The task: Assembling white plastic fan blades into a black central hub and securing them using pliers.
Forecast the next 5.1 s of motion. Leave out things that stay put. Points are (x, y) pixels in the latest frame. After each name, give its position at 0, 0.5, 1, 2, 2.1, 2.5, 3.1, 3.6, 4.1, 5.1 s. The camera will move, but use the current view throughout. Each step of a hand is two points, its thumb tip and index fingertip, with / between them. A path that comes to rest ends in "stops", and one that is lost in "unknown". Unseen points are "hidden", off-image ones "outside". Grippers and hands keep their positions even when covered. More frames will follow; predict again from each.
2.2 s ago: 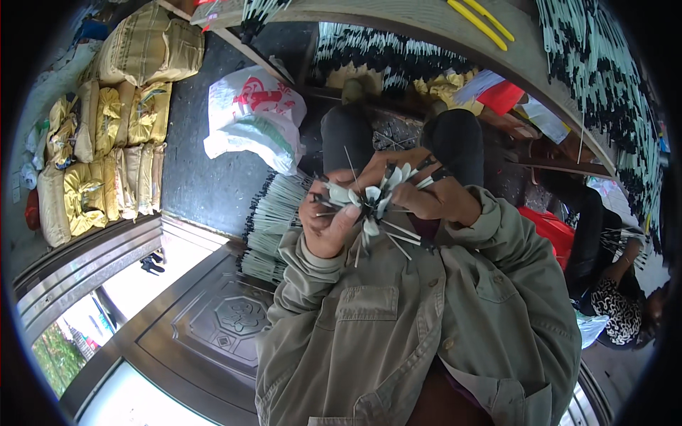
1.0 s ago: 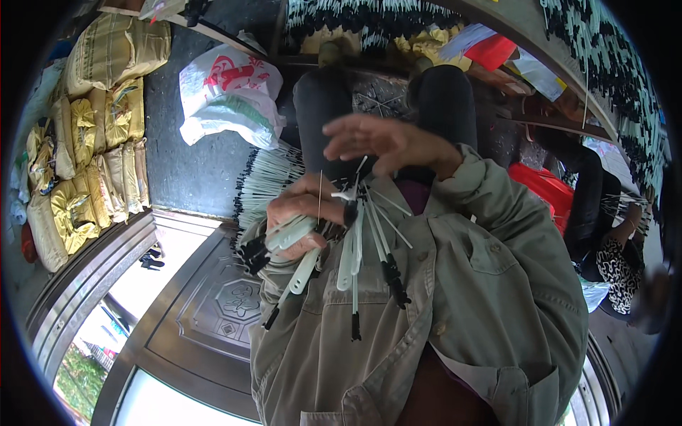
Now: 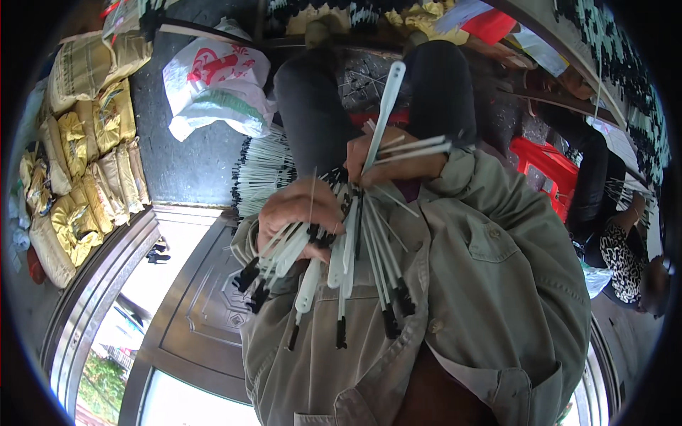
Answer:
bundle of white plastic ribs with black tips: (343, 222) (343, 219) (339, 215) (338, 227) (336, 226) (341, 228) (369, 213) (377, 219) (370, 222) (362, 197)
left hand: (328, 267)/(333, 230) (336, 254)/(336, 227) (316, 234)/(310, 224) (332, 215)/(315, 217) (334, 216)/(317, 214) (366, 233)/(324, 206) (337, 220)/(349, 186) (351, 221)/(346, 206) (342, 215)/(342, 206) (359, 205)/(348, 185)
right hand: (367, 188)/(357, 183) (377, 175)/(365, 172) (362, 157)/(359, 161) (335, 201)/(333, 192) (335, 201)/(332, 191) (349, 214)/(333, 201) (387, 195)/(384, 191) (397, 211)/(393, 201) (385, 227)/(376, 215) (383, 172)/(374, 166)

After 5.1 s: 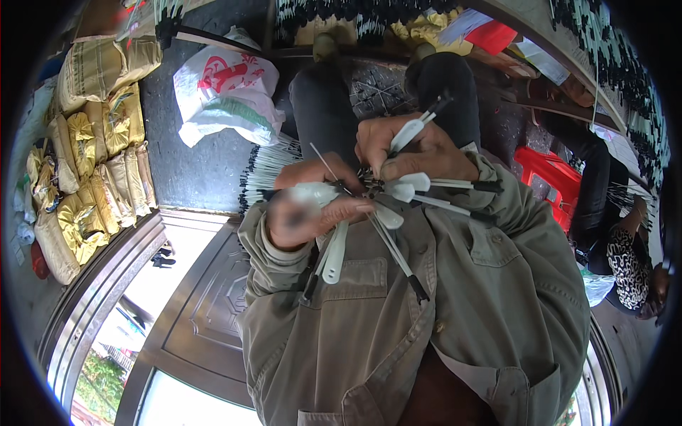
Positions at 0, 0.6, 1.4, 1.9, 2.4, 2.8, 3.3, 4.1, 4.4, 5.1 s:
bundle of white plastic ribs with black tips: (368, 202) (354, 208) (337, 234) (334, 226) (335, 216) (353, 184) (357, 178) (385, 168) (380, 179) (364, 194)
left hand: (365, 210)/(354, 192) (336, 211)/(343, 199) (323, 240)/(317, 236) (316, 215)/(307, 224) (318, 201)/(311, 209) (347, 161)/(342, 169) (338, 155)/(344, 145) (293, 233)/(366, 160) (310, 224)/(350, 158) (343, 195)/(337, 182)
right hand: (387, 179)/(379, 173) (364, 179)/(361, 161) (348, 212)/(347, 198) (363, 202)/(354, 194) (368, 206)/(350, 189) (369, 191)/(363, 161) (369, 171)/(367, 147) (400, 147)/(397, 121) (397, 165)/(397, 141) (379, 201)/(375, 169)

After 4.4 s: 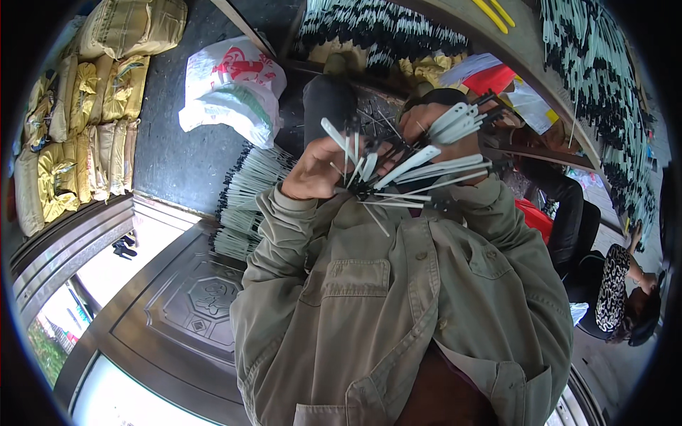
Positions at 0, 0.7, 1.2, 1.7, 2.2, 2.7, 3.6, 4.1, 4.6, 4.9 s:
bundle of white plastic ribs with black tips: (396, 162) (380, 173) (378, 179) (345, 162) (344, 168) (355, 162) (397, 194) (408, 193) (401, 194) (398, 199)
black plastic hub: hidden hidden hidden hidden hidden (383, 44) (399, 178) (401, 176) (394, 175) (389, 179)
left hand: (325, 191)/(371, 141) (357, 174)/(357, 158) (372, 191)/(363, 186) (337, 175)/(337, 153) (342, 182)/(348, 161) (351, 171)/(358, 158) (392, 199)/(397, 171) (403, 195)/(392, 159) (396, 202)/(382, 176) (392, 203)/(373, 178)
right hand: (412, 153)/(412, 135) (394, 179)/(395, 151) (387, 187)/(391, 157) (409, 136)/(377, 89) outside (420, 35)/(409, 16) (419, 193)/(401, 127) (419, 176)/(388, 155) (411, 169)/(399, 165) (411, 173)/(392, 165)

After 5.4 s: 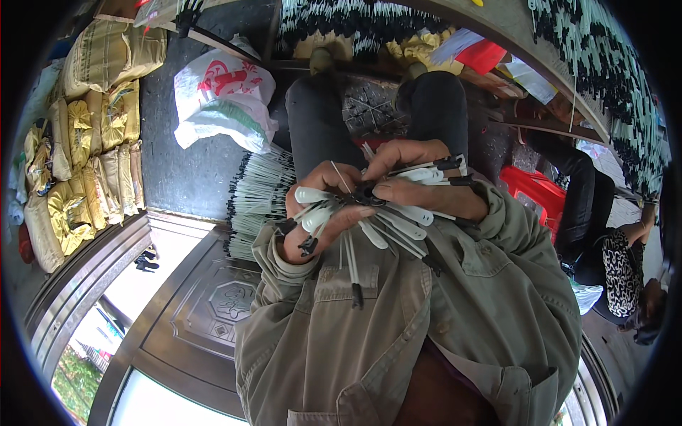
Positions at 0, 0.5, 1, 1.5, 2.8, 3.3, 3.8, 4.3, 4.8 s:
bundle of white plastic ribs with black tips: (364, 213) (355, 210) (359, 215) (366, 232) (352, 189) (337, 155) (364, 156) (353, 195) (353, 218)
black plastic hub: (364, 194) (354, 193) (363, 196) (371, 221) (351, 184) (339, 155) (367, 165) (354, 191) (348, 220)
left hand: (371, 212)/(349, 194) (350, 210)/(344, 180) (357, 216)/(350, 182) (327, 208)/(346, 210) (331, 155)/(350, 132) (349, 226)/(308, 136) (355, 180)/(346, 147) (369, 210)/(352, 167) (374, 237)/(359, 198)
right hand: (383, 191)/(369, 180) (374, 208)/(360, 154) (372, 210)/(368, 176) (382, 235)/(373, 205) (368, 196)/(351, 165) (344, 166)/(344, 131) (368, 184)/(377, 148) (419, 208)/(389, 180) (370, 218)/(365, 208)

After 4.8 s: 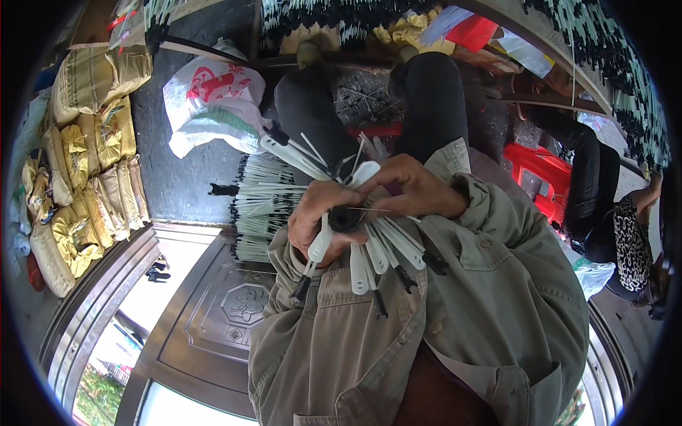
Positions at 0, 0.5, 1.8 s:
left hand: (373, 233)/(352, 194) (367, 214)/(349, 189) (368, 212)/(348, 185)
right hand: (367, 213)/(361, 203) (356, 206)/(358, 193) (445, 160)/(428, 143)

